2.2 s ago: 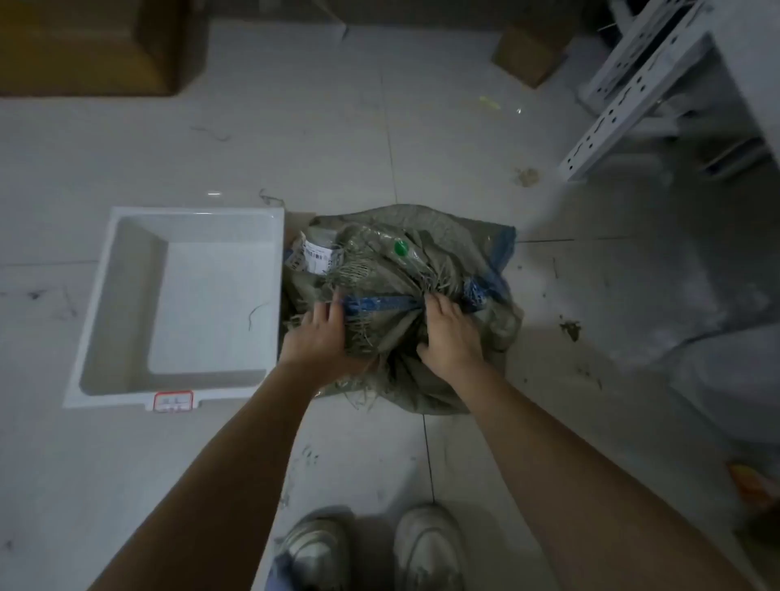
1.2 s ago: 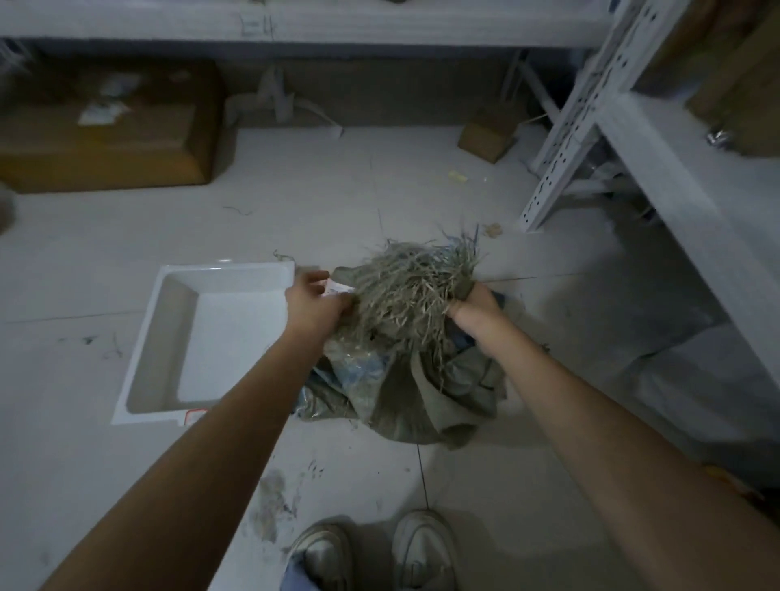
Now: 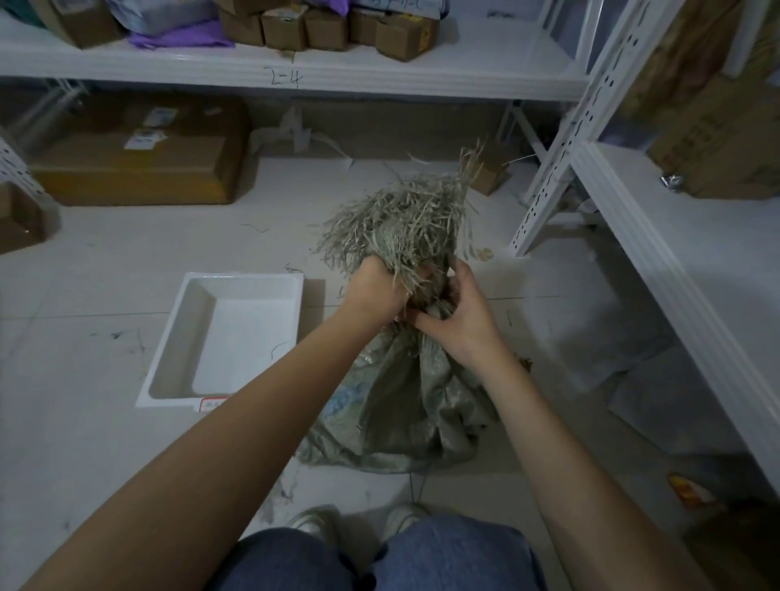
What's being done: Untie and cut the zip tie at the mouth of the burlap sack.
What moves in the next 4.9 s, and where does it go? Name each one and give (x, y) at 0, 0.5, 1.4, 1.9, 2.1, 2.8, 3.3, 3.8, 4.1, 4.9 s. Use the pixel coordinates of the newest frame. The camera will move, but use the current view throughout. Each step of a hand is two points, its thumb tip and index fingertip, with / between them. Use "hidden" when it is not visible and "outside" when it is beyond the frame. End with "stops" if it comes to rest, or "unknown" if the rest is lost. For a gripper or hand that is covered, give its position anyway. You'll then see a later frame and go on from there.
gray-green woven sack with blue stripe: (400, 347) (407, 351) (389, 334) (393, 341) (389, 337) (394, 298) (388, 362) (387, 361) (387, 359) (380, 365)
left hand: (396, 273)/(393, 268) (446, 292)/(423, 284) (446, 252)/(443, 241) (443, 235)/(432, 236) (433, 219)/(423, 219) (418, 201)/(396, 199) (404, 257)/(369, 294) (388, 306)/(395, 300) (383, 305)/(398, 287) (396, 311)/(393, 300)
right hand: (401, 306)/(432, 251) (432, 298)/(436, 279) (424, 252)/(437, 234) (458, 228)/(473, 221) (408, 215)/(427, 201) (414, 260)/(414, 275) (374, 321)/(383, 293) (390, 313)/(397, 299) (389, 312)/(397, 300) (395, 313)/(394, 307)

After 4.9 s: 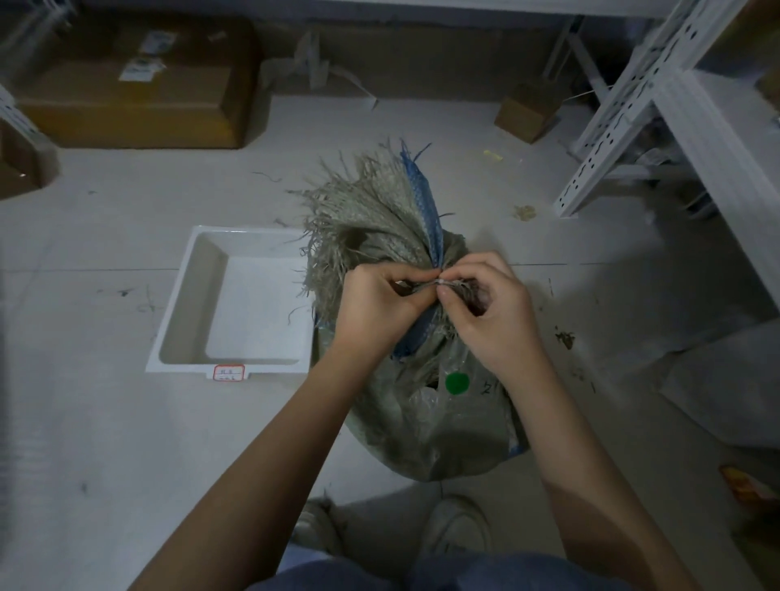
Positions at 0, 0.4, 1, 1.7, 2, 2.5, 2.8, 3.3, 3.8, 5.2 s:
thin white zip tie: (438, 281) (439, 286) (442, 285) (436, 284) (409, 268) (410, 260) (390, 257) (336, 284) (275, 250) hidden
left hand: (443, 282)/(438, 268) (439, 288)/(436, 279) (437, 281)/(446, 282) (427, 282)/(433, 278) (403, 265)/(406, 272) (400, 263)/(404, 269) (369, 251)/(363, 255) (327, 266)/(336, 269) (259, 243)/(257, 241) (209, 344)/(206, 337)
right hand: (441, 284)/(440, 276) (448, 288)/(446, 286) (444, 287)/(444, 283) (442, 287)/(442, 283) (459, 283)/(459, 280) (451, 281)/(467, 269) (431, 290)/(427, 289) (358, 280)/(345, 289) (288, 223)/(281, 222) (246, 326)/(251, 329)

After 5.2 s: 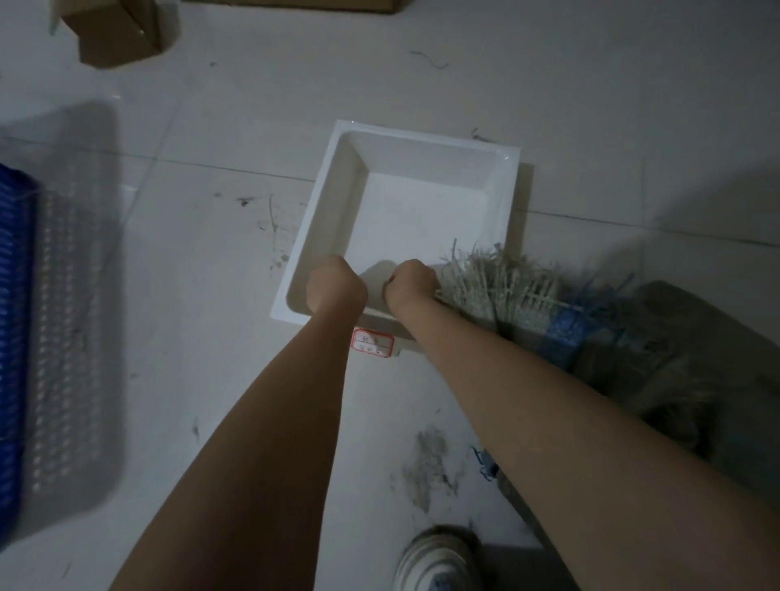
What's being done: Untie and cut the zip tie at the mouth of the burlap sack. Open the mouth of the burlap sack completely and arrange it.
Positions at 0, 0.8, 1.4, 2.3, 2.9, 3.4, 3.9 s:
gray-green woven sack with blue stripe: (634, 359) (626, 451) (763, 426) outside outside outside outside
left hand: (344, 291)/(339, 279) (602, 378)/(545, 352) (777, 262)/outside outside unknown
right hand: (396, 277)/(396, 280) (623, 347)/(647, 343) outside outside outside unknown

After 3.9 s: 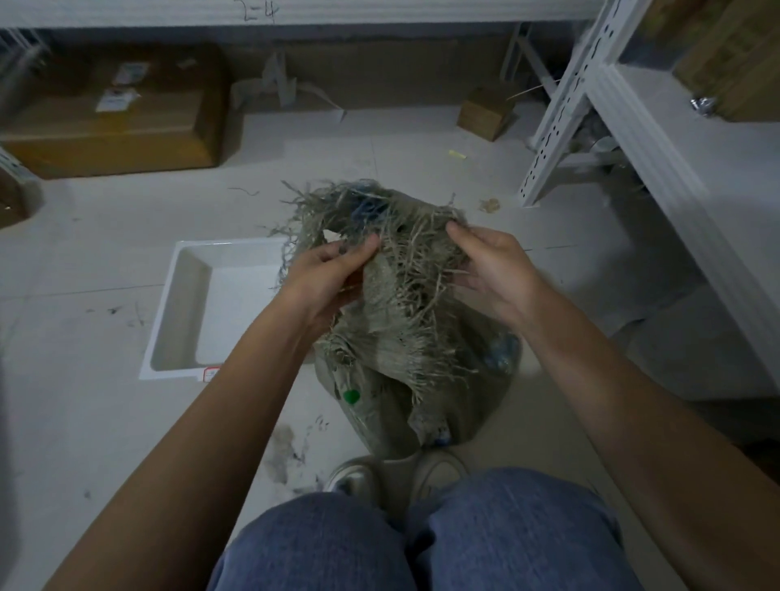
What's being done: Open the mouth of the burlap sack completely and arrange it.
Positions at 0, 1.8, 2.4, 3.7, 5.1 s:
gray-green woven sack with blue stripe: (408, 319) (440, 321) (430, 326) (421, 356) (419, 375)
left hand: (382, 241)/(373, 253) (384, 281)/(378, 275) (363, 242)/(377, 242) (298, 288)/(299, 297) (368, 271)/(382, 283)
right hand: (443, 228)/(436, 239) (557, 265)/(545, 272) (466, 305)/(530, 302) (513, 311)/(514, 319) (480, 353)/(533, 354)

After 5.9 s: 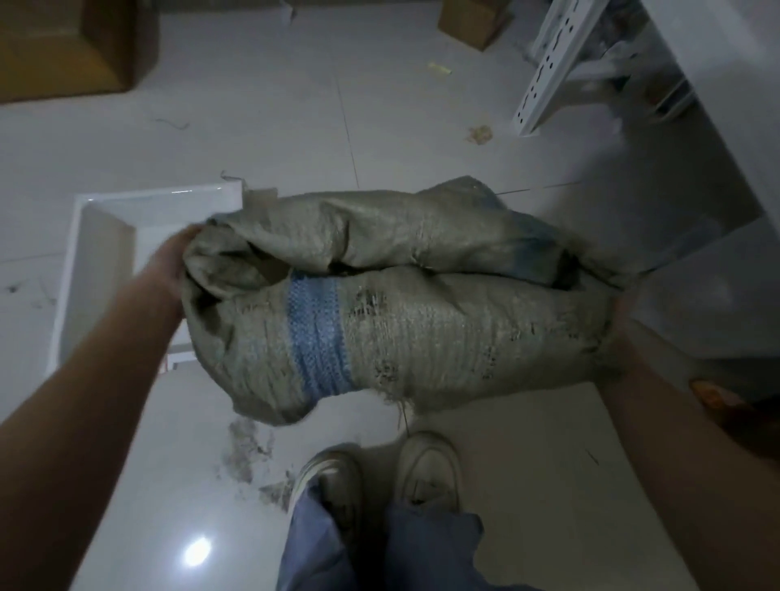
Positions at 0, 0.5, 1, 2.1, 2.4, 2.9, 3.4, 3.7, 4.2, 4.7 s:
gray-green woven sack with blue stripe: (406, 350) (412, 345) (402, 335) (392, 312) (394, 271) (383, 295) (391, 305) (386, 305) (383, 311) (379, 318)

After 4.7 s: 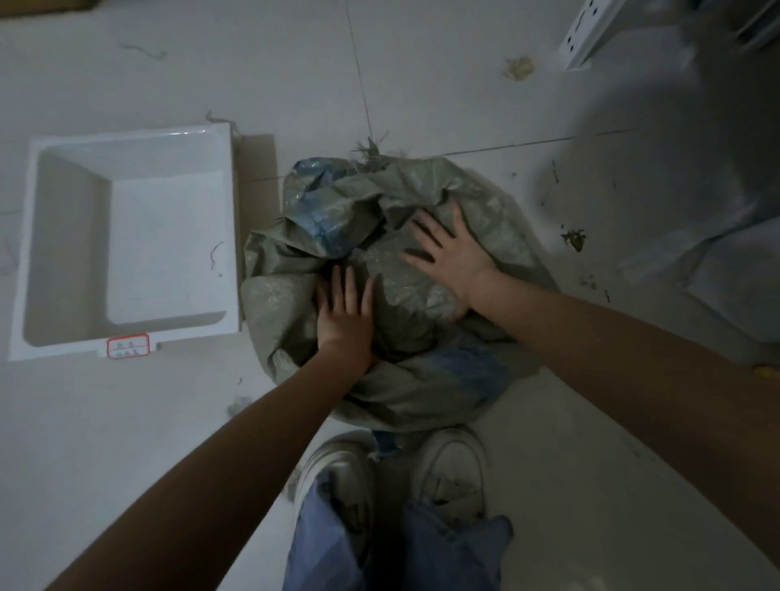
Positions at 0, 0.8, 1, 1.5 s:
gray-green woven sack with blue stripe: (396, 292) (422, 271) (407, 266) (398, 263)
left hand: (383, 340)/(366, 269) (372, 269)/(407, 231) (328, 234)/(369, 192) (396, 251)/(399, 206)
right hand: (455, 305)/(400, 244) (375, 338)/(396, 269) (405, 372)/(416, 307) (411, 310)/(417, 286)

